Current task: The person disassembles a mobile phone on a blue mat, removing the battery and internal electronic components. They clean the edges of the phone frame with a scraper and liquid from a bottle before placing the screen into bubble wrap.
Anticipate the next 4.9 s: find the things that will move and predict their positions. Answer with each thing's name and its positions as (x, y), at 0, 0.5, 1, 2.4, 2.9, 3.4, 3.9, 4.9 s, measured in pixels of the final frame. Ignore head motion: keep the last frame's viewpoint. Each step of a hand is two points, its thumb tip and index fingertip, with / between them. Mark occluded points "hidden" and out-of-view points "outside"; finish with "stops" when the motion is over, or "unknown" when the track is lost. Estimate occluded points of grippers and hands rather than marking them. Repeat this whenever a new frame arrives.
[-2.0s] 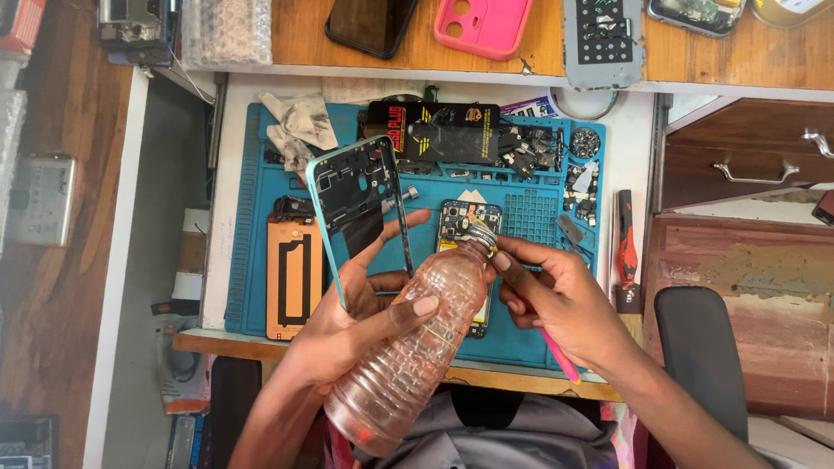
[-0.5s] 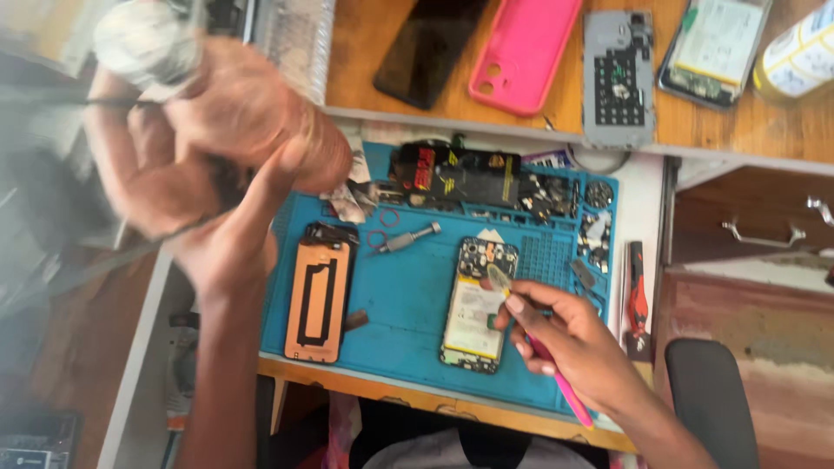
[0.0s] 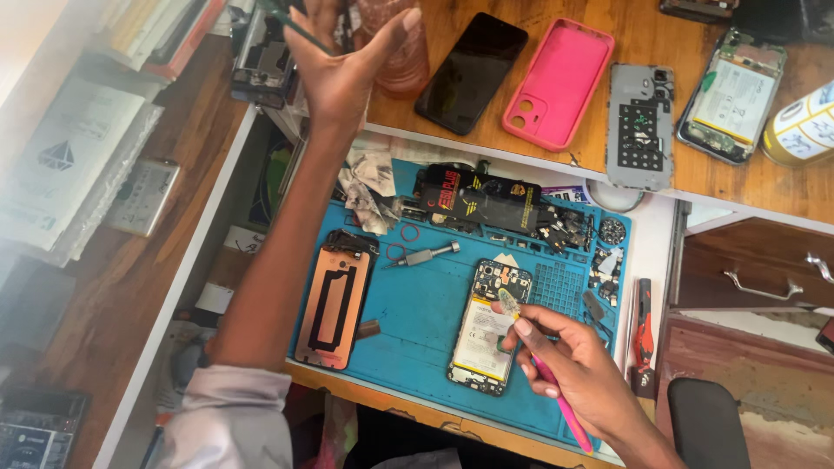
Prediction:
clear plastic bottle: (395, 44) (384, 68) hidden hidden hidden hidden hidden hidden
mint green phone frame: (293, 23) (357, 189) (414, 239) (479, 228) (442, 225) (405, 235) (450, 230) (424, 229)
pink and yellow toothbrush: (545, 370) (550, 331) (523, 356) (566, 329) (560, 333) (539, 341) (555, 342) (564, 324)
left hand: (394, 32)/outside (324, 242)/(433, 214) (385, 329)/(483, 251) (441, 312)/(515, 274) (492, 283)/(505, 279) (451, 266)/(498, 267) (479, 273)/(516, 284) (396, 242)/(492, 202)
right hand: (526, 328)/(500, 316) (550, 320)/(537, 284) (500, 354)/(484, 326) (547, 315)/(515, 303) (541, 309)/(510, 292) (530, 319)/(508, 298) (529, 318)/(511, 299) (541, 312)/(529, 289)

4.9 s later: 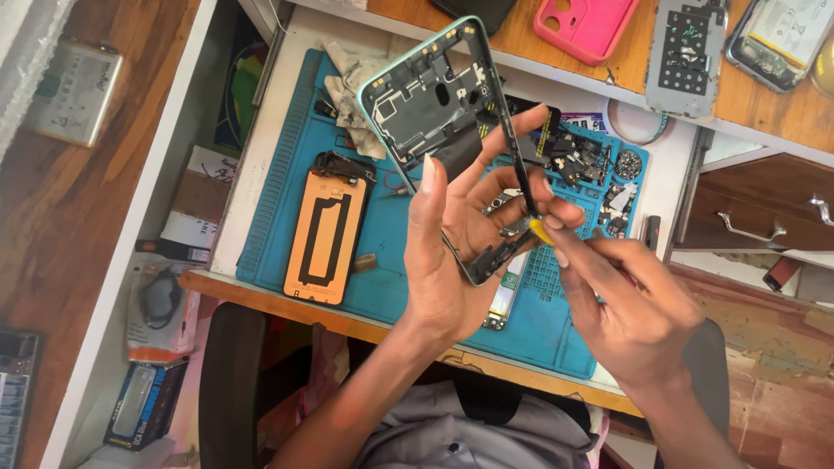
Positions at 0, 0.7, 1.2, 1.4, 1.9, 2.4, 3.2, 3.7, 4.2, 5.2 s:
mint green phone frame: (450, 146) (472, 145) (411, 217) (424, 225) (371, 207) (478, 131) (542, 149) (525, 142) (457, 160) (440, 192)
pink and yellow toothbrush: (593, 267) (587, 274) (539, 287) (541, 291) (585, 278) (621, 272) (579, 275) (576, 269) (625, 250) (564, 270)
left hand: (419, 159)/(533, 117) (419, 162)/(549, 180) (361, 287)/(524, 229) (401, 309)/(543, 242) (408, 332)/(532, 169) (460, 199)/(590, 152) (521, 153)/(584, 213) (507, 152)/(574, 210) (453, 136)/(527, 210) (525, 223)/(533, 214)
right hand: (565, 253)/(559, 227) (548, 278)/(513, 263) (501, 282)/(498, 282) (496, 290)/(496, 289) (561, 270)/(561, 266) (562, 275)/(558, 258) (539, 293)/(535, 281) (527, 289)/(519, 267) (542, 275)/(552, 254) (533, 264)/(536, 246)

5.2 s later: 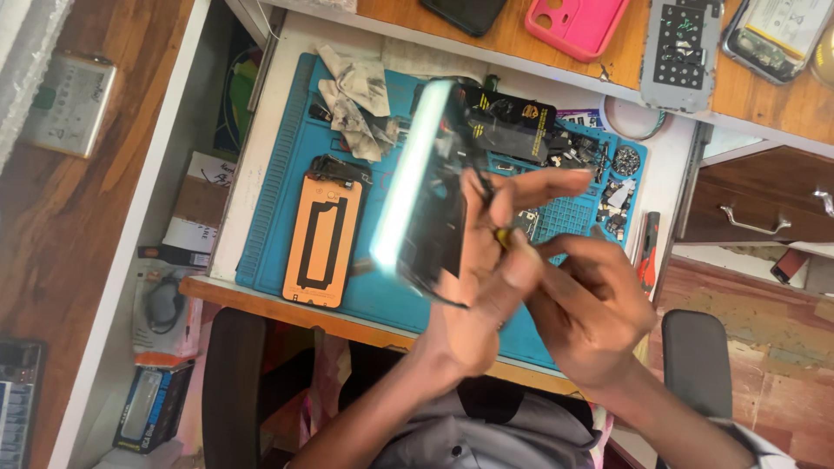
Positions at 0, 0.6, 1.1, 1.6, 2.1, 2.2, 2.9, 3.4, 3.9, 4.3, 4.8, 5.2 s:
mint green phone frame: (433, 195) (390, 208) (425, 228) (497, 279) (479, 277) (480, 281) (463, 259) (455, 252) (449, 247) (456, 223) (441, 203) (409, 210)
pink and yellow toothbrush: (560, 271) (575, 273) (586, 250) (642, 232) (619, 228) (599, 235) (557, 301) (566, 288) (563, 293) (570, 290) (577, 305) (614, 302)
left hand: (518, 226)/(527, 216) (435, 210)/(483, 168) (498, 240)/(481, 171) (368, 209)/(522, 180) (512, 221)/(532, 179) (505, 221)/(525, 174) (463, 198)/(483, 134) (446, 188)/(477, 132) (407, 168)/(463, 115) (383, 156)/(439, 94) (365, 171)/(421, 98) (302, 195)/(335, 105)
right hand: (530, 265)/(533, 247) (531, 264)/(512, 247) (564, 250)/(554, 209) (598, 220)/(603, 192) (587, 235)/(591, 160) (584, 223)/(579, 169) (517, 314)/(488, 289) (520, 294)/(491, 269) (539, 290)/(513, 265) (540, 269)/(522, 239) (537, 284)/(512, 262) (563, 303)/(552, 288)

